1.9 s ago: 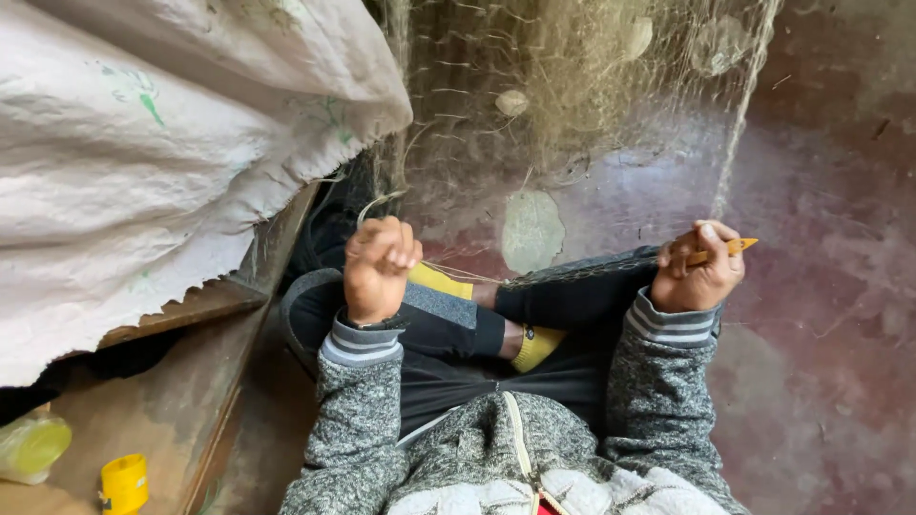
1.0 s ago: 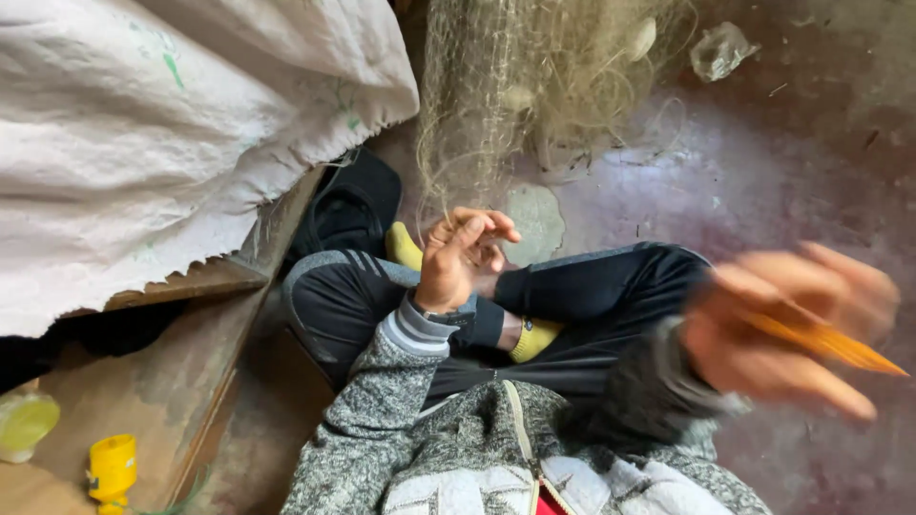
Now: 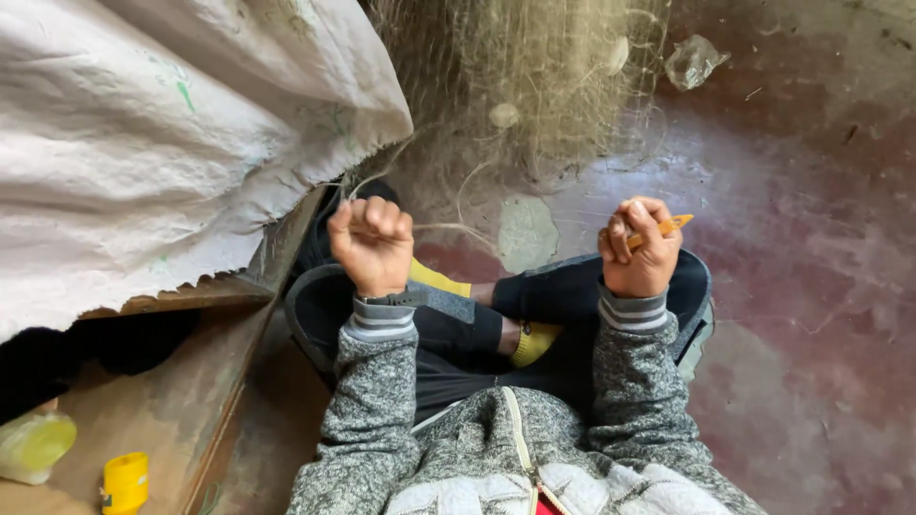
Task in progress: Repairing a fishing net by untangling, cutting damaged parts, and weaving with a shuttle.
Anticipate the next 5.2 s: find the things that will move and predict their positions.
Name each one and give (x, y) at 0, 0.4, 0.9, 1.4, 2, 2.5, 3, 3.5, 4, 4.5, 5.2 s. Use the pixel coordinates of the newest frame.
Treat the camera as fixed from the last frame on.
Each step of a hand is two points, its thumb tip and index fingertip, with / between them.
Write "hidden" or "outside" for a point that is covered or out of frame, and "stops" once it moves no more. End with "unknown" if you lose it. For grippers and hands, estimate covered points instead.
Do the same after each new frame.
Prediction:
pale mesh fishing net: (522, 86) (535, 83) (541, 81) (547, 82) (570, 86) (574, 85) (585, 73) (555, 67) (552, 57) (506, 89) (615, 186)
orange netting shuttle: (660, 230) (707, 249) (709, 249) (763, 253) (820, 243) (820, 245) (835, 248) (787, 212) (796, 212) (474, 273) outside
left hand: (343, 206)/(360, 229) (390, 210)/(405, 202) (391, 217)/(399, 176) (366, 214)/(373, 211) (330, 218)/(343, 201) (382, 219)/(385, 220) (355, 174)/(409, 152) (276, 161)/(292, 176) (354, 136)/(367, 138) (336, 207)/(358, 174) (576, 318)/(548, 286)
right hand: (637, 205)/(629, 204) (685, 223)/(676, 222) (690, 217)/(680, 216) (743, 218)/(733, 221) (801, 205)/(795, 209) (802, 208)/(792, 213) (814, 211)/(806, 215) (801, 175)/(750, 188) (797, 183)/(758, 178) (492, 253)/(424, 235) outside/(621, 486)

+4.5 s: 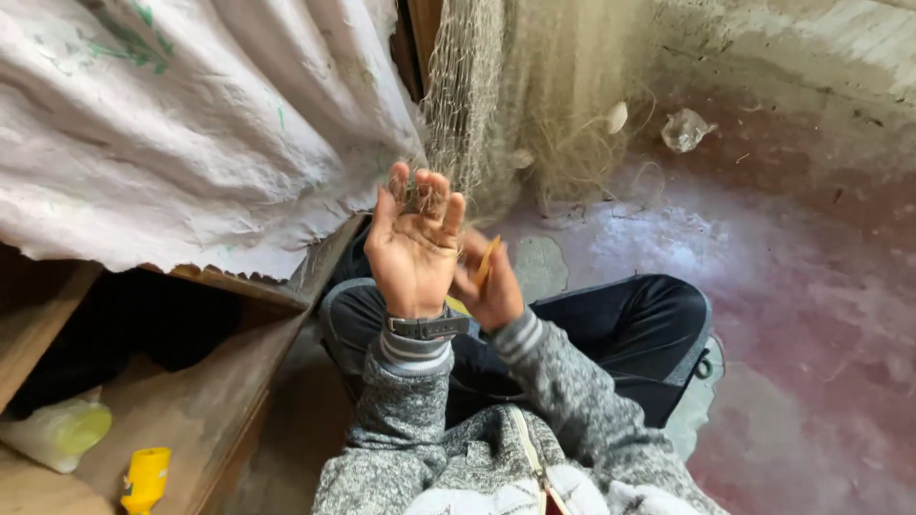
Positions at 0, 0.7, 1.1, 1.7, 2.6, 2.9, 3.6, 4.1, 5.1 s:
pale mesh fishing net: (515, 107) (591, 161) (606, 162) (584, 138) (578, 77) (517, 76) (475, 46) (469, 47) (471, 35)
orange netting shuttle: (487, 260) (647, 416) (655, 452) (595, 335) (726, 305) (542, 143) (539, 127) (526, 133) (525, 133)
left hand: (382, 192)/(402, 165) (573, 301)/(547, 262) (601, 182)/(604, 213) (366, 147)/(493, 65) (342, 142)/(442, 92) (391, 83)/(435, 59) (370, 62)/(388, 92) (319, 82)/(372, 104) (324, 102)/(379, 121)
right hand: (502, 243)/(447, 228) (647, 401)/(596, 377) (638, 443)/(605, 419) (590, 313)/(573, 302) (711, 299)/(688, 294) (503, 134)/(504, 107) (516, 123)/(517, 124) (501, 130)/(501, 132) (498, 128)/(500, 135)

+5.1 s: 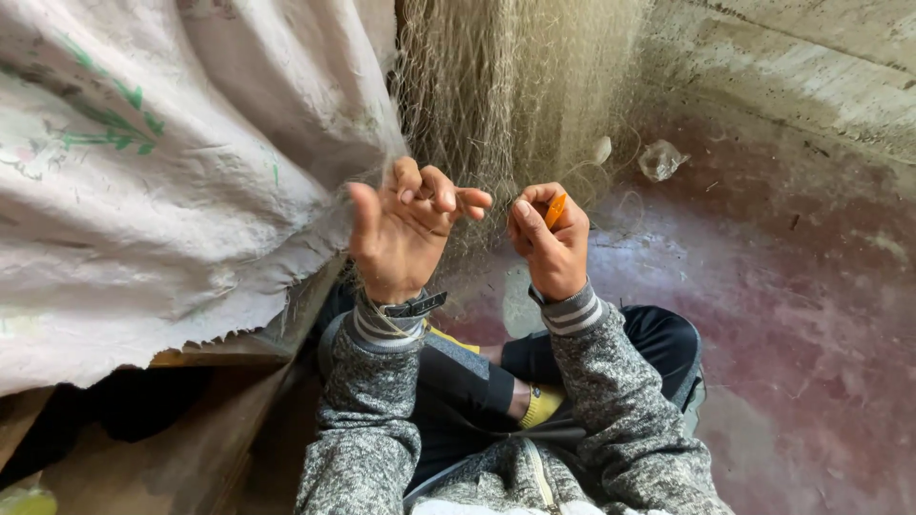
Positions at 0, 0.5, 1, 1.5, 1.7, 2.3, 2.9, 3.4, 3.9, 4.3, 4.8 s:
pale mesh fishing net: (501, 114) (511, 108) (506, 112) (507, 117) (511, 107) (508, 90) (488, 90) (474, 89) (452, 88) (457, 84) (459, 80)
orange netting shuttle: (554, 212) (563, 213) (530, 281) (517, 307) stops
black-handled scissors: hidden hidden hidden hidden hidden hidden (709, 309) (530, 200) (489, 191) (471, 182) (500, 199)
left hand: (345, 189)/(404, 205) (374, 191)/(397, 204) (377, 201)/(408, 208) (365, 196)/(405, 198) (387, 196)/(421, 199) (373, 195)/(409, 198) (354, 202)/(396, 207) (341, 211)/(388, 210) (335, 215)/(385, 213) stops
right hand: (522, 202)/(521, 206) (527, 204)/(527, 208) (571, 220)/(551, 240) (613, 295)/(618, 253) (710, 333)/(719, 334) (690, 343)/(700, 334) (702, 312)/(716, 284) (536, 224)/(533, 182) (497, 212)/(486, 172) (484, 201)/(466, 163) (506, 214)/(485, 167)

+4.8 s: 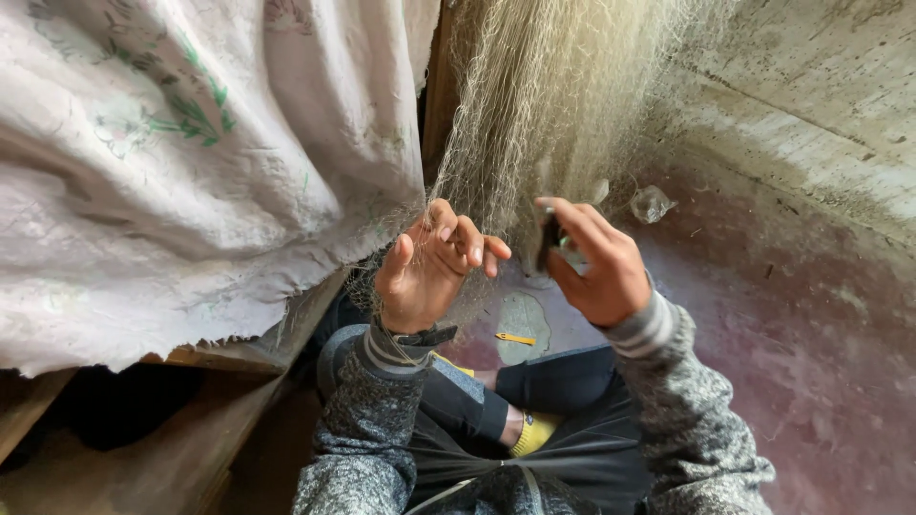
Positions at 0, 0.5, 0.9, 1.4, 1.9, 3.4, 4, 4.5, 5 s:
pale mesh fishing net: (527, 122) (535, 127) (533, 132) (538, 133) (542, 134) (541, 139) stops
black-handled scissors: (548, 233) (526, 287) (522, 282) (527, 277) (531, 277) (578, 248) (543, 297) (540, 290) (538, 290)
left hand: (398, 238)/(439, 240) (424, 258)/(452, 244) (412, 260)/(445, 244) (421, 265)/(455, 248) (425, 267)/(459, 250) (408, 263)/(447, 254) (428, 276)/(461, 257) stops
right hand: (549, 247)/(538, 202) (523, 326)/(505, 270) (517, 323)/(503, 260) (520, 314)/(511, 251) (524, 314)/(514, 253) (580, 270)/(580, 227) (541, 342)/(520, 283) (536, 326)/(517, 269) (531, 326)/(516, 270)

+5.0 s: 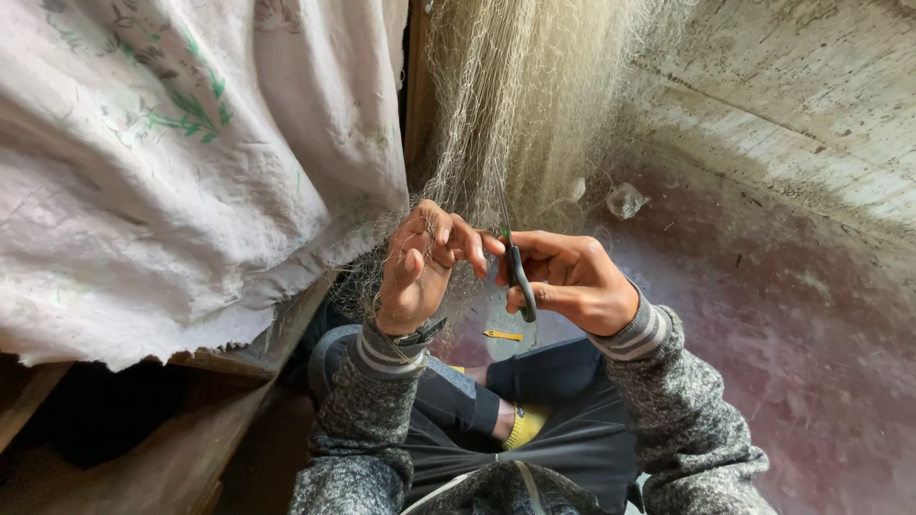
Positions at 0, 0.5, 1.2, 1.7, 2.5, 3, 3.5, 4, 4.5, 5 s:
pale mesh fishing net: (512, 126) (511, 125) (507, 151) (518, 144) (515, 143) (516, 146) (518, 138) (524, 135) (537, 139) (536, 129)
orange netting shuttle: (502, 335) (502, 335) (502, 335) (502, 335) (539, 294) (563, 268) (506, 196) (518, 195) (522, 195) (523, 203)
black-handled scissors: (515, 262) (526, 272) (627, 354) (696, 409) (696, 409) (696, 409) hidden hidden hidden hidden
left hand: (410, 253)/(443, 240) (401, 250)/(434, 241) (419, 215)/(418, 216) (412, 198)/(426, 192) (380, 201)/(391, 200) (367, 199)/(399, 197) (379, 201)/(403, 203) (391, 199)/(409, 211) (409, 200)/(418, 210) (464, 153)/(464, 148)
right hand: (511, 302)/(494, 251) (537, 327)/(511, 280) (660, 370)/(668, 365) (482, 342)/(491, 327) (477, 336)/(482, 324) (540, 262)/(531, 244) (476, 199)/(473, 202) (491, 197)/(482, 198) (494, 198)/(493, 202) (499, 203)/(495, 206)

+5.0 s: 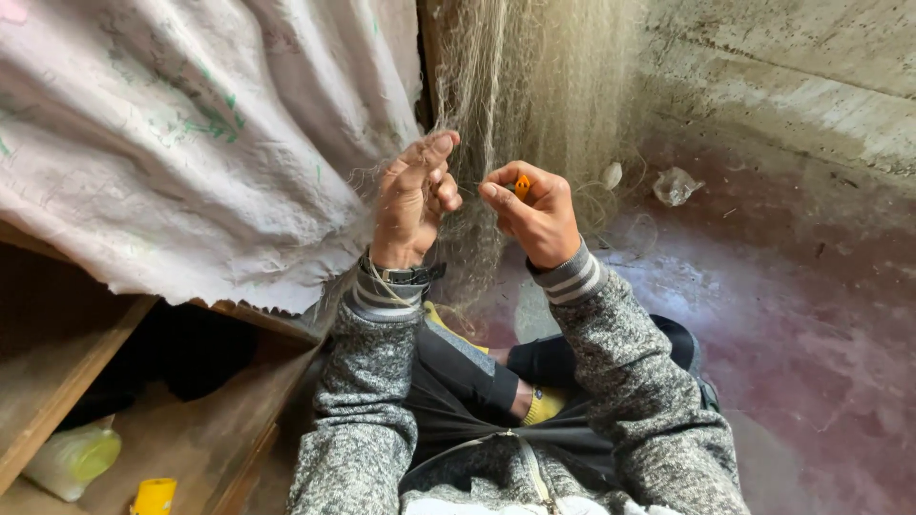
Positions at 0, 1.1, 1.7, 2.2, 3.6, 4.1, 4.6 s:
pale mesh fishing net: (518, 114) (508, 110) (482, 145) (487, 151) (504, 164) (499, 165) (490, 163)
orange netting shuttle: (521, 187) (572, 123) (469, 90) (457, 135) (516, 157) (572, 152) (554, 170)
left hand: (446, 141)/(453, 137) (440, 151)/(446, 141) (410, 171)/(448, 153) (447, 189)/(461, 162) (477, 205)/(484, 205) (503, 232)/(500, 193) (512, 221)/(514, 211)
right hand: (486, 187)/(485, 190) (576, 128)/(556, 115) (492, 65)/(467, 59) (474, 108)/(462, 107) (548, 119)/(528, 108) (601, 103)/(587, 95) (590, 110)/(581, 96)

